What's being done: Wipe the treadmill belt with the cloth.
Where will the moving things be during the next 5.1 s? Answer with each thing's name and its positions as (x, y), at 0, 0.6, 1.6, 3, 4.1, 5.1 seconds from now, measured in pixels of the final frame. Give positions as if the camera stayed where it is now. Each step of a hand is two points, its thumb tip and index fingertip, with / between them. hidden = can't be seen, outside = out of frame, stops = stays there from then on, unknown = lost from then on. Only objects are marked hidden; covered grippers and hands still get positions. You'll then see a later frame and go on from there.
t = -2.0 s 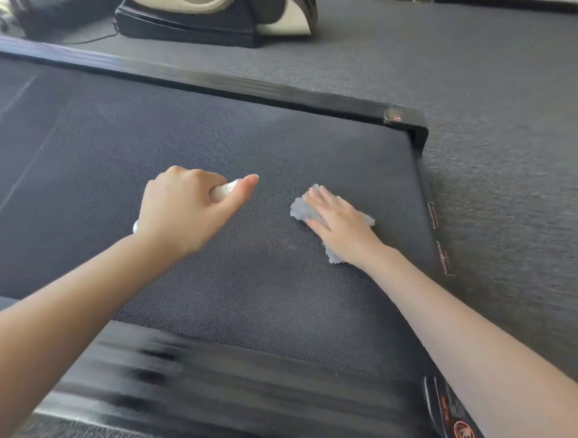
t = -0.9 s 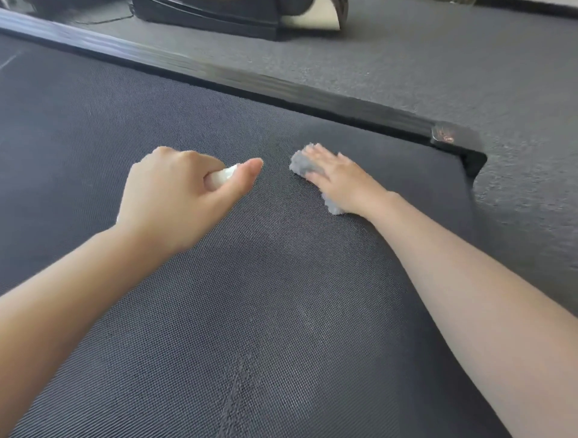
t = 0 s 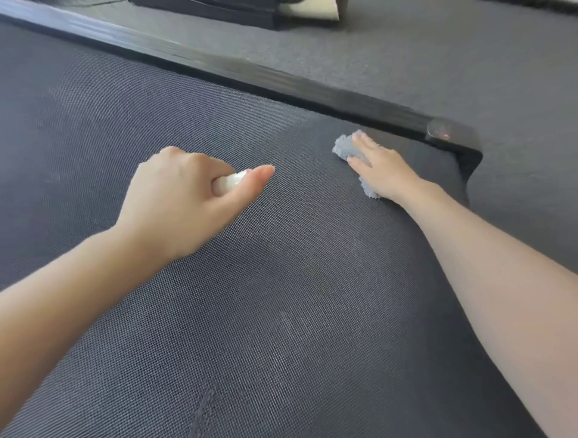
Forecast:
gray cleaning cloth: (359, 163) (315, 341) (323, 414) (431, 208) (410, 377) (394, 203)
white spray bottle with blue label: (185, 200) (149, 227) (175, 236) (235, 208) (187, 237) (191, 240)
left hand: (267, 165)/(196, 200) (265, 183)/(186, 224) (283, 192)/(203, 233) (329, 165)/(258, 216) (316, 188)/(233, 246) (289, 202)/(211, 237)
right hand: (350, 155)/(354, 131) (289, 353)/(274, 293) (308, 421)/(284, 364) (422, 197)/(417, 174) (397, 380)/(370, 327) (381, 184)/(385, 164)

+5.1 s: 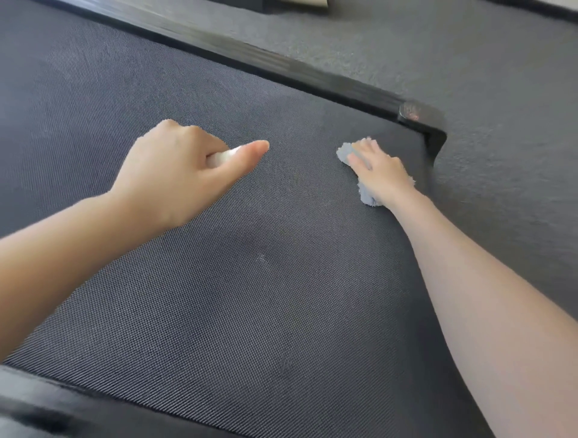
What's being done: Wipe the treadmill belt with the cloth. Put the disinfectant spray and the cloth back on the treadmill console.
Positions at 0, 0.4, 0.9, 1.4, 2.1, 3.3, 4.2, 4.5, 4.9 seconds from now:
gray cleaning cloth: (365, 172) (262, 272) (302, 230) (278, 285) (322, 307) (327, 278) outside hidden hidden
white spray bottle with blue label: (181, 175) (134, 183) (116, 198) (118, 192) (145, 213) (186, 211) outside hidden hidden
left hand: (263, 142)/(198, 181) (228, 143)/(162, 188) (211, 161)/(147, 202) (216, 154)/(153, 197) (234, 169)/(187, 224) (233, 211)/(209, 203) outside unknown
right hand: (352, 153)/(358, 137) (233, 274)/(227, 234) (312, 256)/(284, 224) (252, 284)/(241, 247) (299, 301)/(297, 251) (321, 222)/(323, 216) outside unknown

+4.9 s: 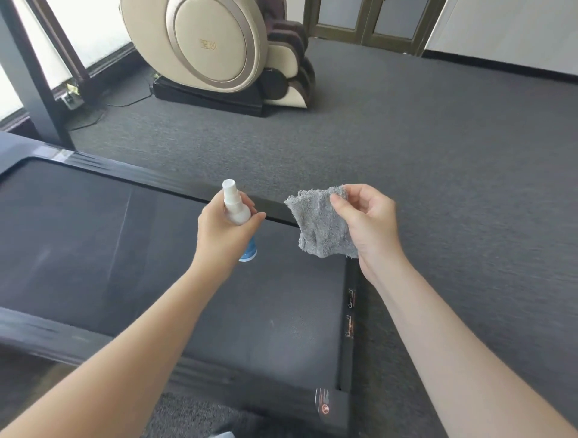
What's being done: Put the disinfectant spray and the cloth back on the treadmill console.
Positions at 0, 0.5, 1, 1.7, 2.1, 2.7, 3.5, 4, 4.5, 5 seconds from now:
gray cleaning cloth: (322, 221) (360, 86) hidden hidden hidden hidden hidden hidden hidden hidden
white spray bottle with blue label: (239, 221) (186, 109) hidden hidden hidden hidden hidden hidden hidden hidden
left hand: (261, 214)/(250, 212) (231, 92)/(204, 64) unknown
right hand: (331, 196)/(331, 193) (370, 23)/(374, 18) unknown

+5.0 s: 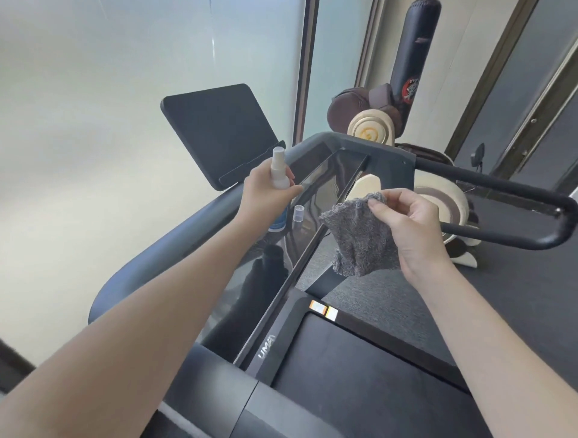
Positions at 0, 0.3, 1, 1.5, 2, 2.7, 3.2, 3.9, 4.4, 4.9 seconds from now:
gray cleaning cloth: (362, 235) (366, 236) (378, 236) (381, 230) (417, 237) (417, 236) (421, 225) (401, 232) (351, 229) (269, 257)
left hand: (299, 189)/(290, 181) (300, 191)/(291, 186) (302, 197)/(269, 160) (367, 191)/(355, 202) (421, 196)/(399, 220) (404, 198)/(391, 212) (399, 202)/(405, 212) (379, 186)/(369, 213) (326, 189)/(306, 221) (259, 251)/(245, 246)
right hand: (369, 201)/(370, 199) (371, 205)/(374, 202) (385, 203)/(389, 201) (398, 192)/(395, 190) (459, 195)/(456, 195) (461, 183)/(461, 185) (466, 171)/(466, 175) (430, 200)/(404, 210) (396, 193)/(390, 215) (275, 210)/(282, 224)

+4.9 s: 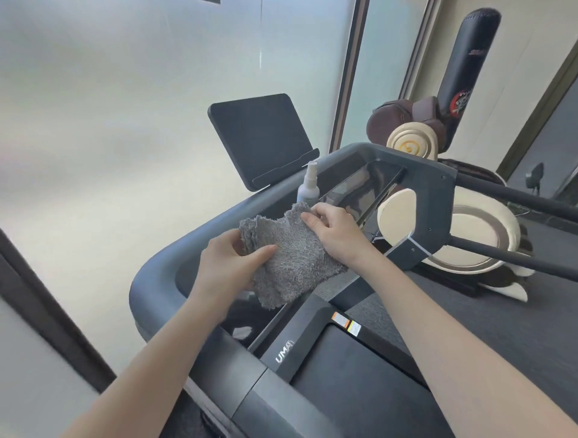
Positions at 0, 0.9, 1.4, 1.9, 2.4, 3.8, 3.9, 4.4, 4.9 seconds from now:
gray cleaning cloth: (291, 256) (272, 274) (266, 274) (266, 275) (264, 274) (279, 269) (280, 267) (285, 263) (285, 263)
left hand: (282, 247)/(270, 242) (265, 274)/(258, 249) (239, 277)/(252, 268) (232, 259)/(246, 265) (231, 275)/(239, 282) (287, 264)/(285, 240) (287, 269)/(287, 241) (311, 199)/(297, 175) (319, 205)/(314, 191)
right hand: (301, 211)/(307, 226) (287, 244)/(282, 233) (277, 306)/(281, 288) (288, 287)/(285, 289) (275, 297)/(279, 300) (292, 266)/(290, 240) (293, 272)/(292, 242) (338, 214)/(334, 206) (327, 211)/(320, 206)

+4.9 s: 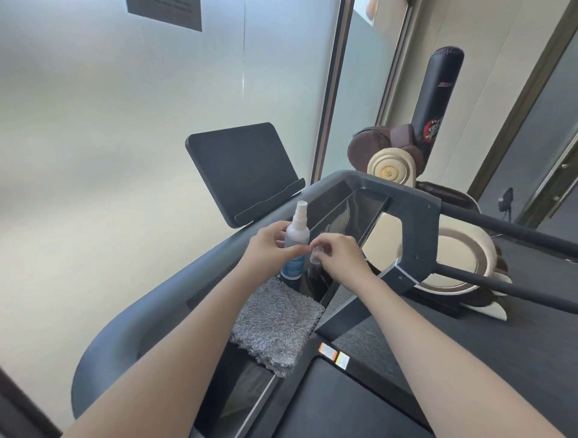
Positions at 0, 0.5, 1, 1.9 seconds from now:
small clear bottle cap: (316, 256) (303, 200) (301, 209) (303, 208)
right hand: (317, 251)/(310, 246) (300, 196)/(300, 191) (298, 205)/(301, 208) (300, 204)/(299, 199)

